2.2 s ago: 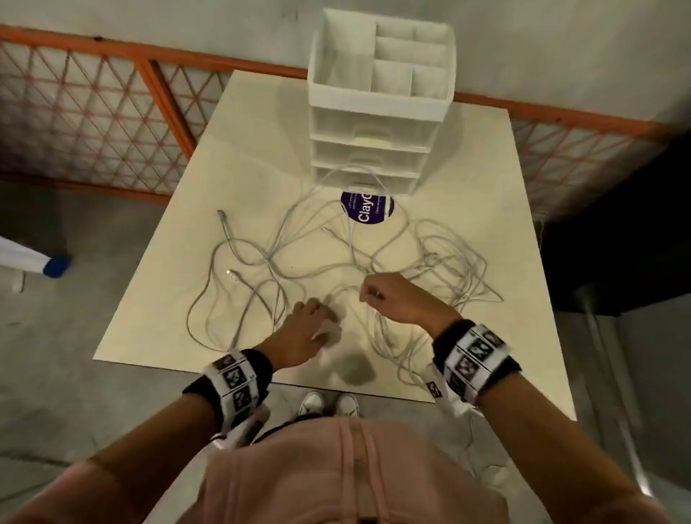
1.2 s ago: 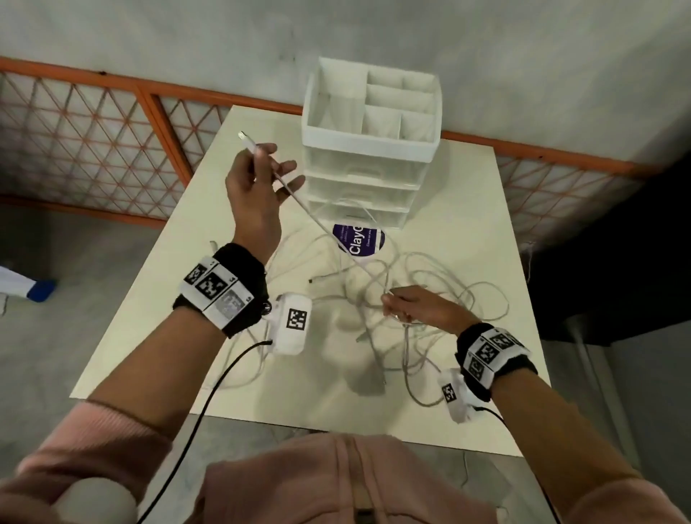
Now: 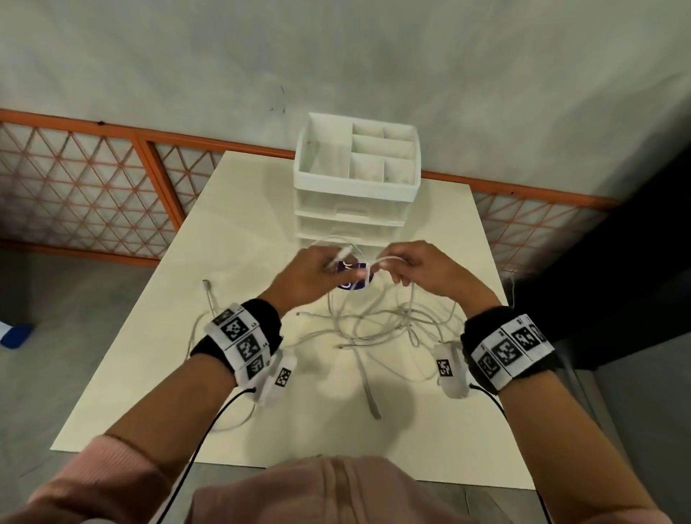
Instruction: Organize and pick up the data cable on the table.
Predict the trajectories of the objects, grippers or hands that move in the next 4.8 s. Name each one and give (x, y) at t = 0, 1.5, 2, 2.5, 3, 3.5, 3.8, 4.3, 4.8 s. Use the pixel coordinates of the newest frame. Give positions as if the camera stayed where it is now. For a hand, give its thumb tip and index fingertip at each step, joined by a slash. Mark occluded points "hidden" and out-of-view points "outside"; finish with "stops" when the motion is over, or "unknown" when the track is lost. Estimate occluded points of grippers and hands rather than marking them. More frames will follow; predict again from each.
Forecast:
bunch of white data cables: (373, 297) (346, 328) (344, 342) (344, 321) (326, 304) (347, 314) (361, 309) (351, 323) (360, 323)
left hand: (362, 271)/(357, 269) (283, 323)/(274, 347) (303, 390)/(286, 399) (332, 283)/(329, 295) (313, 206)/(329, 243) (336, 288)/(325, 285) (261, 175)/(269, 201) (334, 264)/(321, 220) (293, 192)/(298, 208)
right hand: (379, 261)/(375, 269) (423, 375)/(437, 383) (374, 393)/(362, 389) (337, 291)/(339, 285) (292, 318)/(290, 318) (351, 258)/(357, 273) (357, 274)/(373, 291) (371, 239)/(369, 275) (375, 287)/(385, 306)

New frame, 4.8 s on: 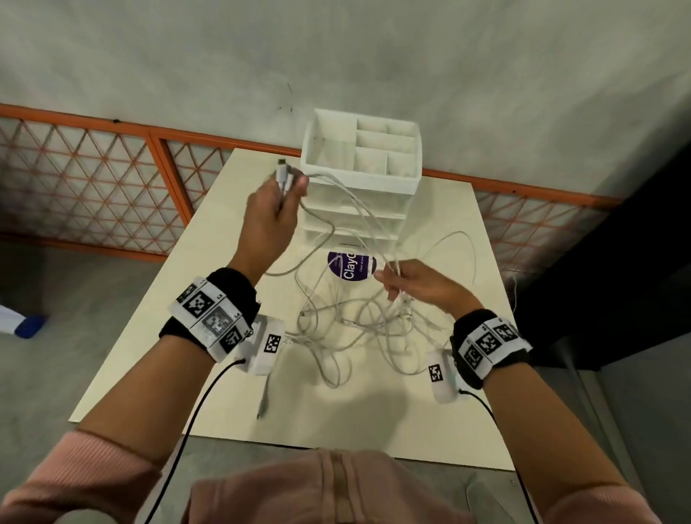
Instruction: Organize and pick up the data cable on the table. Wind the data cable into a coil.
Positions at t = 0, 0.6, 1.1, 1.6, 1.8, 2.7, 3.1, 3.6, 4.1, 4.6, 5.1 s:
bunch of white data cables: (362, 303) (355, 312) (346, 311) (369, 305) (354, 309) (335, 297) (364, 287) (386, 286) (391, 293) (389, 293) (387, 287)
left hand: (300, 177)/(305, 193) (286, 233)/(281, 244) (302, 279)/(295, 268) (319, 258)/(311, 271) (304, 245)/(301, 270) (317, 169)/(312, 197) (347, 272)/(334, 260) (324, 189)/(324, 195) (347, 250)/(331, 208) (368, 246)/(367, 242) (358, 229)/(353, 241)
right hand: (376, 272)/(386, 289) (419, 244)/(426, 266) (299, 334)/(298, 332) (301, 358)/(298, 355) (300, 303)/(300, 303) (302, 293)/(307, 298) (351, 257)/(359, 254) (374, 268)/(384, 266) (382, 245)/(394, 262) (374, 247)/(372, 264) (373, 269)/(373, 248)

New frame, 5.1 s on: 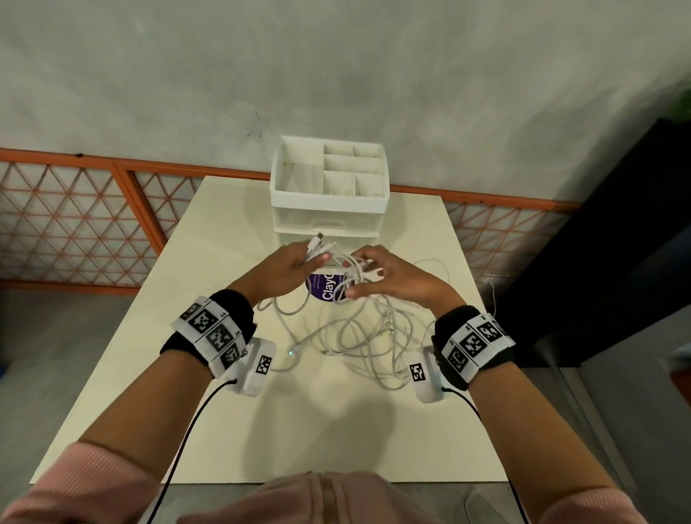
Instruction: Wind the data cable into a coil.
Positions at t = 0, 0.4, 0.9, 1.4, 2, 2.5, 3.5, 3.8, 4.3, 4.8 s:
bunch of white data cables: (362, 308) (357, 316) (355, 312) (358, 298) (352, 295) (358, 284) (303, 400) (286, 405) (287, 380) (310, 373)
left hand: (329, 253)/(325, 266) (296, 220)/(291, 231) (302, 221)/(303, 214) (265, 184)/(259, 207) (328, 251)/(337, 236) (273, 197)/(268, 219) (255, 383)/(235, 386) (247, 346)/(219, 358) (244, 292)/(252, 307) (294, 283)/(305, 305)
right hand: (347, 291)/(346, 270) (373, 258)/(379, 257) (357, 307)/(384, 293) (346, 262)/(351, 273) (335, 220)/(328, 249) (350, 295)/(363, 313) (332, 364)/(337, 356) (274, 376)/(268, 364) (275, 344)/(266, 342) (291, 268)/(288, 260)

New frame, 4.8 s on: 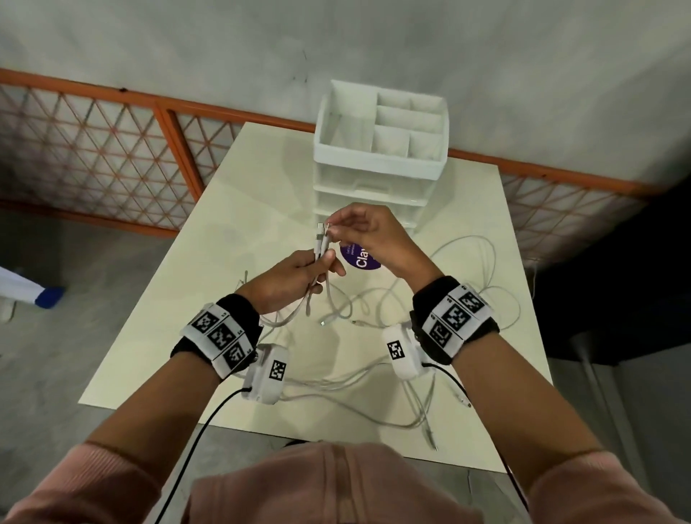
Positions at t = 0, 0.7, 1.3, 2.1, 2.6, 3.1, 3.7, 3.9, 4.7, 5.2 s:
bunch of white data cables: (340, 346) (343, 336) (356, 340) (360, 350) (355, 360) (334, 377) (331, 379) (341, 373) (353, 365) (363, 371)
left hand: (332, 250)/(342, 274) (246, 182)/(242, 215) (278, 209)/(278, 222) (301, 208)/(300, 228) (277, 199)/(281, 232) (295, 346)/(289, 351) (318, 272)/(307, 282) (332, 251)/(334, 269) (297, 205)/(296, 227) (371, 246)/(374, 241)
right hand: (330, 233)/(329, 225) (370, 278)/(381, 291) (385, 235)/(392, 255) (400, 263)/(404, 278) (414, 301)/(417, 310) (389, 321)/(373, 327) (332, 278)/(334, 275) (335, 254)/(341, 251) (429, 275)/(437, 298) (388, 248)/(388, 275)

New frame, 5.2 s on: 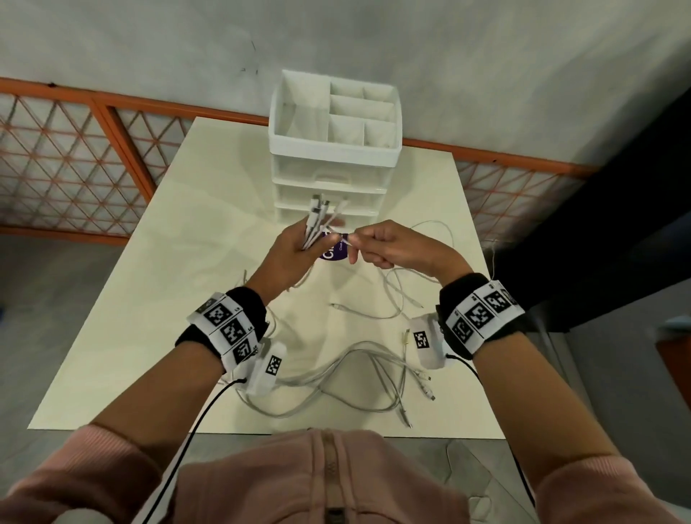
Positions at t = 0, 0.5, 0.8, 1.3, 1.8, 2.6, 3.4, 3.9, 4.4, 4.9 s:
bunch of white data cables: (335, 357) (334, 354) (342, 351) (335, 355) (324, 360) (329, 323) (329, 320) (331, 319) (337, 318) (341, 317)
left hand: (334, 234)/(337, 229) (247, 211)/(245, 222) (345, 241)/(352, 243) (317, 316)/(310, 314) (316, 262)/(309, 285) (324, 220)/(327, 242) (327, 218)/(346, 241) (338, 228)/(342, 252) (352, 232)/(344, 253) (354, 231)/(358, 249)
right hand: (350, 234)/(352, 261) (415, 235)/(417, 258) (355, 233)/(358, 253) (375, 323)/(390, 331) (355, 299)/(355, 301) (338, 209)/(340, 190) (333, 209)/(327, 192) (334, 216)/(333, 209) (337, 216)/(328, 197) (347, 200)/(344, 202)

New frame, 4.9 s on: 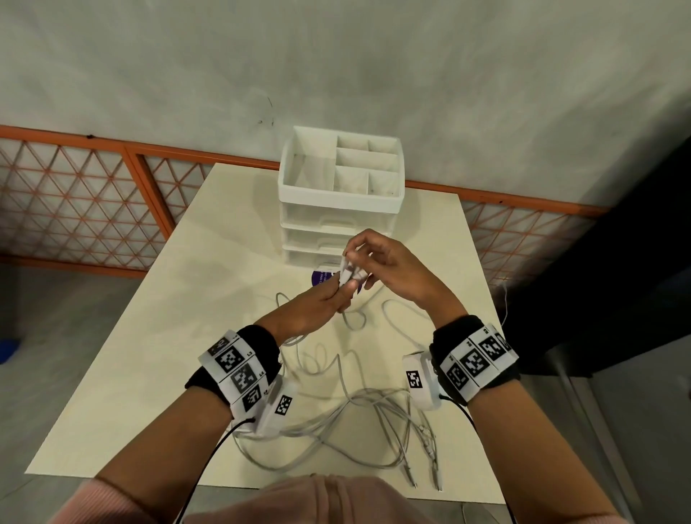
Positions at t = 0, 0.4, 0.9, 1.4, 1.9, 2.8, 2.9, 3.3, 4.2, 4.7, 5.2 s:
bunch of white data cables: (340, 367) (326, 363) (329, 341) (358, 319) (385, 227) (360, 223) (349, 220) (332, 306) (337, 296) (342, 285) (339, 281)
left hand: (355, 279)/(359, 297) (323, 215)/(333, 262) (267, 183)/(263, 225) (325, 265)/(311, 279) (248, 226)/(243, 245) (295, 189)/(293, 197) (290, 182)/(287, 195) (328, 238)/(314, 251) (304, 237)/(338, 267) (314, 226)/(300, 258) (341, 258)/(348, 264)
right hand: (348, 250)/(346, 252) (303, 311)/(299, 278) (325, 296)/(346, 306) (341, 259)/(356, 261) (389, 233)/(405, 241) (363, 273)/(386, 281) (372, 279)/(393, 287) (390, 322)/(395, 257) (313, 241)/(332, 261) (352, 221)/(363, 276) (354, 229)/(352, 238)

